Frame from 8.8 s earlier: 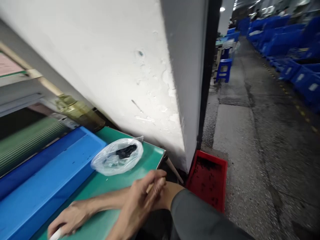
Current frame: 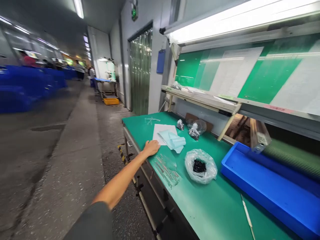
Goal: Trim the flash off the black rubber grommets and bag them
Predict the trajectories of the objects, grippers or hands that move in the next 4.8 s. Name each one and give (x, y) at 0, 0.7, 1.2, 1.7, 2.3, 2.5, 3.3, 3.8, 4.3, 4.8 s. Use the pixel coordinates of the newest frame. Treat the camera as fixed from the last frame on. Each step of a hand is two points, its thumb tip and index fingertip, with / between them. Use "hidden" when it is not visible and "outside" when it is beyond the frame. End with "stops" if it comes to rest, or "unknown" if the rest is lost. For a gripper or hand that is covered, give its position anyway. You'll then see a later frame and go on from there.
white printed paper form: (162, 133) hidden hidden (194, 132) (227, 150) outside hidden outside outside outside

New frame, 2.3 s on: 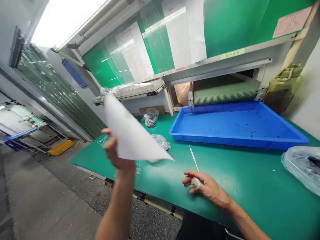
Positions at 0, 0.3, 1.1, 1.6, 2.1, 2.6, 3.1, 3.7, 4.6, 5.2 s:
white printed paper form: (131, 135) (232, 222) (264, 222) (235, 189) (230, 172) (230, 173) (231, 175) stops
left hand: (104, 134)/(98, 128) (181, 177)/(177, 169) (198, 223)/(190, 205) (202, 176)/(200, 163) (203, 163)/(204, 158) stops
right hand: (195, 181)/(186, 176) (229, 175)/(214, 165) outside/(311, 177) (251, 163)/(248, 154) (243, 152)/(242, 147) stops

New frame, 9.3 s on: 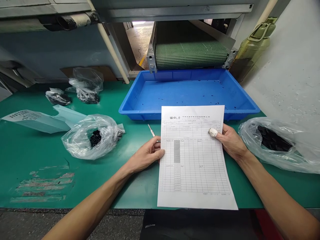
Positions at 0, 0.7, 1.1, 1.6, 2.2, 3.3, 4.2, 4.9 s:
right hand: (209, 131)/(206, 122) (209, 130)/(206, 122) (212, 129)/(208, 122) (213, 130)/(211, 123) (211, 135)/(203, 125) (210, 135)/(204, 127) stops

